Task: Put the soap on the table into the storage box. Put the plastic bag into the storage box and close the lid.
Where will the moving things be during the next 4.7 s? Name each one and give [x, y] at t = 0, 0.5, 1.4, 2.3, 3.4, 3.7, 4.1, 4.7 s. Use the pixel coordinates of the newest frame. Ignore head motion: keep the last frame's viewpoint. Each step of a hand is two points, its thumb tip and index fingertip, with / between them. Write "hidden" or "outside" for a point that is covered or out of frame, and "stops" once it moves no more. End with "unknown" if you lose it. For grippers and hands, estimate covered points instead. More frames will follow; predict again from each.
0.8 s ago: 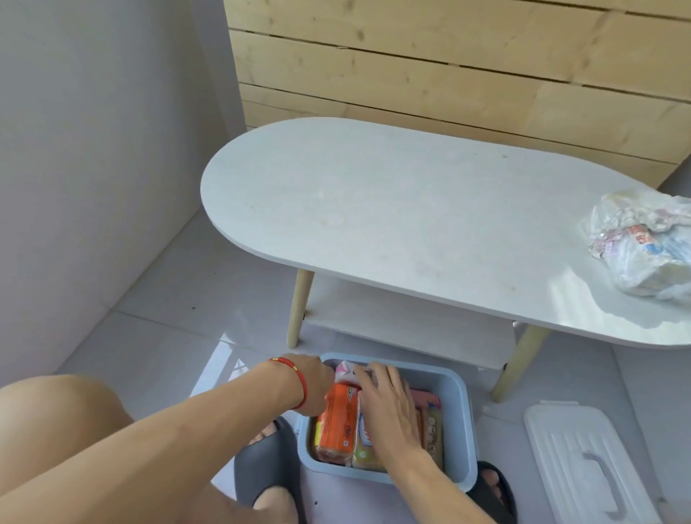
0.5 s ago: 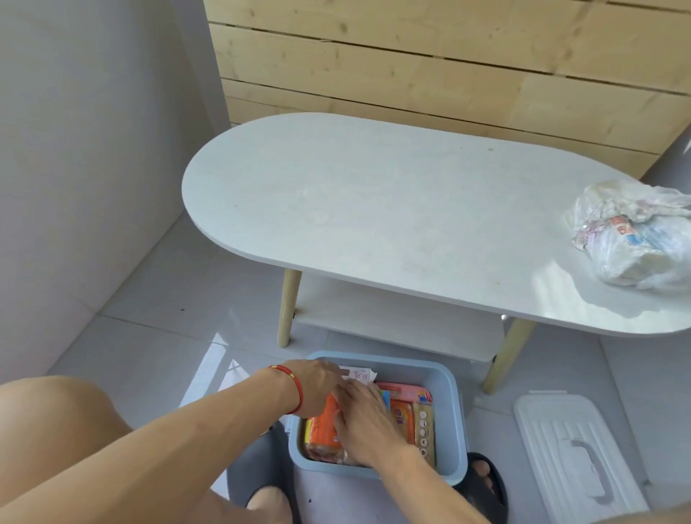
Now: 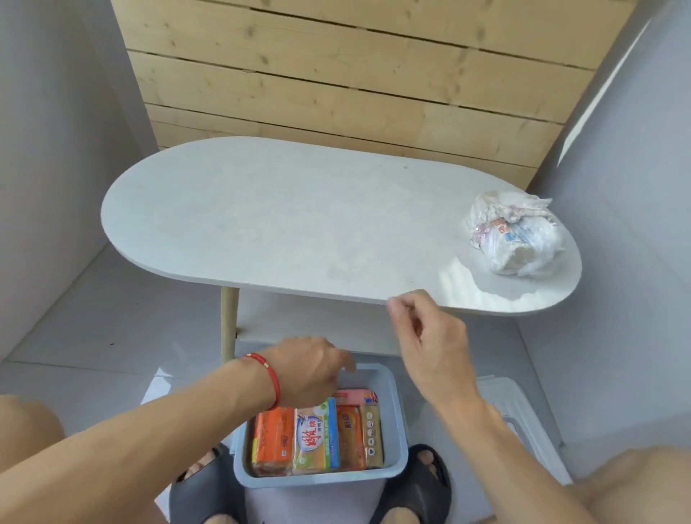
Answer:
crumpled white plastic bag: [514, 233] [506, 235] [360, 401] [349, 396] [349, 396] [349, 396] hidden hidden
white storage box lid with gray handle: [520, 430] [520, 430] [520, 430] [519, 446] [503, 453] [456, 437] [322, 414] [321, 424]
left hand: [331, 368]/[350, 359] [346, 276]/[371, 254] [279, 401]/[288, 390] [406, 419]/[423, 407] [477, 395]/[464, 383] [428, 401]/[399, 397] [251, 414]/[234, 421] [259, 423]/[254, 437]
right hand: [396, 299]/[400, 318] [482, 225]/[526, 211] [343, 413]/[385, 381] [490, 420]/[485, 425] [571, 500]/outside [546, 433]/[531, 456] [400, 392]/[406, 401] [394, 408]/[388, 416]

